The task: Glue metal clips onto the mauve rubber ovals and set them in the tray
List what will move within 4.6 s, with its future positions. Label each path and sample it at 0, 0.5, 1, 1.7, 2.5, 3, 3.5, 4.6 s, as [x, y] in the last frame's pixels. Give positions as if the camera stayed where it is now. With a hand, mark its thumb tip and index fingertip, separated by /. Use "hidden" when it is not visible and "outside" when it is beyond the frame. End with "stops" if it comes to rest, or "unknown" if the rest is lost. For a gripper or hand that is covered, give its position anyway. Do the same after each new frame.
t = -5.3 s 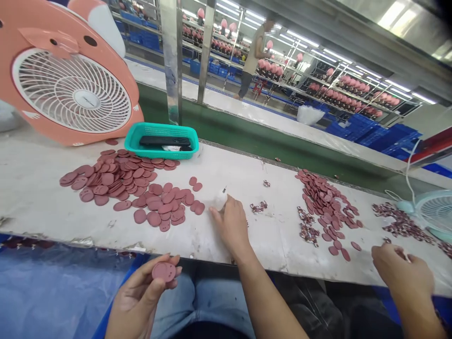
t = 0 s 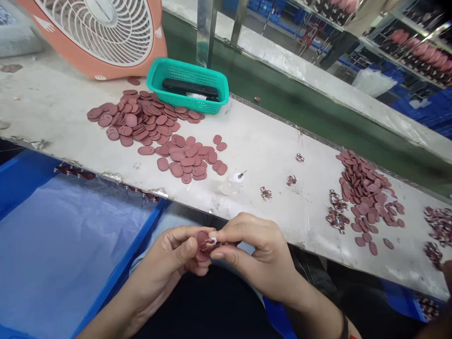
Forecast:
mauve rubber oval: [203, 241] [202, 243] [203, 244] [200, 237] [177, 235] [162, 234] [150, 249] [72, 187]
small metal clip: [211, 242] [207, 252] [206, 255] [202, 246] [178, 237] [165, 232] [149, 255] [81, 184]
small metal clip: [257, 99] [257, 99] [257, 99] [257, 99] [296, 115] [267, 180] stops
right hand: [212, 253]/[209, 242] [208, 262]/[204, 253] [208, 261]/[202, 253] [202, 257]/[199, 250] [291, 110]/[294, 109] [197, 247]/[189, 226] [149, 268]/[137, 255] [180, 234]/[166, 233]

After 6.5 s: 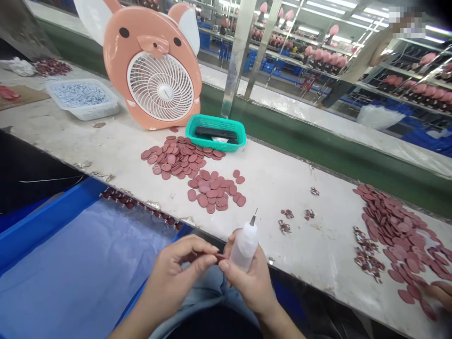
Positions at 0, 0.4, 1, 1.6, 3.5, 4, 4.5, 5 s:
mauve rubber oval: [219, 257] [207, 260] [201, 264] [203, 268] hidden hidden [207, 249] [216, 272]
clear plastic glue bottle: [244, 247] [241, 249] [274, 298] [269, 296] [256, 221] [254, 216] stops
small metal clip: [309, 215] [309, 215] [309, 215] [309, 215] [309, 215] [310, 221] [312, 229] [236, 267]
left hand: [213, 252]/[215, 254] [204, 267]/[208, 252] [196, 263]/[208, 248] [201, 263]/[210, 250] unknown
right hand: [222, 262]/[231, 243] [238, 261]/[243, 236] [283, 325]/[266, 274] [272, 310]/[263, 271] [251, 230]/[255, 211] [314, 214]/[307, 203] [324, 227]/[308, 227] [242, 275]/[233, 260]

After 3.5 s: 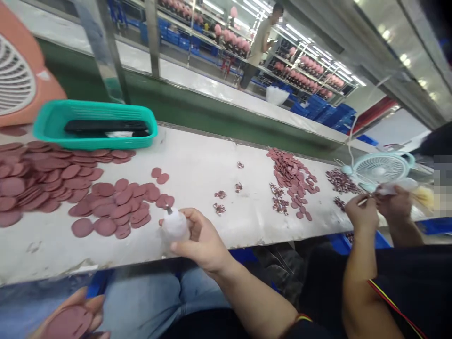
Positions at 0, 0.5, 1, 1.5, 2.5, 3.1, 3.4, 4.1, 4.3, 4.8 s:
mauve rubber oval: hidden hidden [123, 293] [116, 336] [119, 335] [120, 334] [117, 335] outside outside outside
small metal clip: [239, 187] [238, 195] [238, 205] [143, 311] [129, 338] outside outside outside outside outside
right hand: [167, 246]/[174, 217] [238, 191]/[232, 184] [241, 203]/[233, 206] [143, 323]/[123, 315] outside outside outside outside outside outside

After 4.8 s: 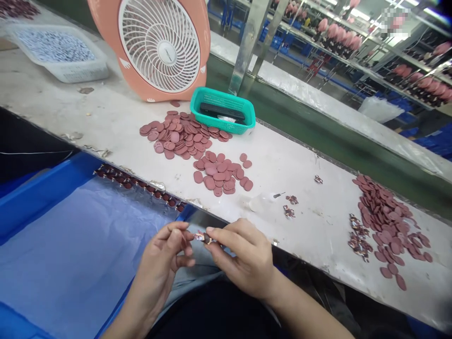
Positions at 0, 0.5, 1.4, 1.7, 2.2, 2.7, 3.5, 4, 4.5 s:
mauve rubber oval: [188, 235] [200, 247] [208, 262] [209, 263] [211, 263] [212, 263] [211, 253] [207, 254] [198, 252]
small metal clip: [203, 237] [215, 222] [233, 249] [223, 260] [221, 265] [219, 271] [216, 262] [211, 258] [201, 257]
left hand: [186, 224]/[193, 224] [197, 244]/[205, 229] [207, 253]/[215, 261] [209, 254]/[219, 267] [211, 256]/[218, 267] [216, 255]/[219, 270] [215, 248]/[218, 256] [211, 255]/[212, 260] [200, 251]/[206, 254]
right hand: [212, 243]/[205, 234] [213, 231]/[212, 221] [232, 262]/[232, 249] [226, 269]/[223, 258] [228, 271]/[220, 264] [227, 272]/[220, 271] [225, 262]/[220, 265] [222, 273]/[217, 249] [209, 263]/[201, 255]

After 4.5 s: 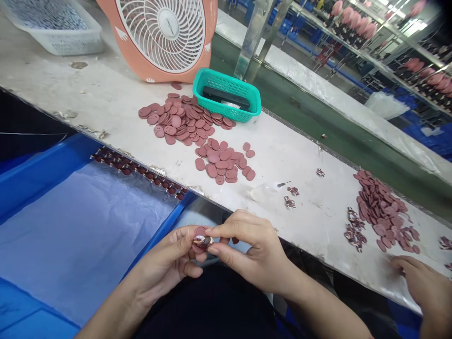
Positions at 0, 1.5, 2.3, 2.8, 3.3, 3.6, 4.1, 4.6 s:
mauve rubber oval: [200, 237] [166, 207] [122, 175] hidden hidden hidden hidden hidden
mauve rubber oval: [200, 164] [200, 164] [200, 164] [200, 164] [202, 206] [217, 226] [200, 221] [210, 230]
clear plastic glue bottle: [265, 191] [265, 191] [265, 191] [265, 191] [266, 208] [245, 215] [258, 224] [289, 258]
small metal clip: [203, 241] [158, 212] [126, 176] hidden hidden hidden hidden hidden
left hand: [202, 236]/[207, 239] [159, 210]/[158, 216] [134, 177]/[128, 176] [165, 177]/[144, 159] [199, 204]/[200, 201] [218, 226]/[219, 217] [199, 219]/[204, 210] [206, 230]/[211, 219]
right hand: [212, 247]/[203, 239] [171, 235]/[168, 226] [226, 225]/[220, 219] [258, 202]/[286, 184] [248, 211]/[252, 201] [221, 228]/[229, 210] [253, 231]/[257, 210] [294, 295]/[269, 229]

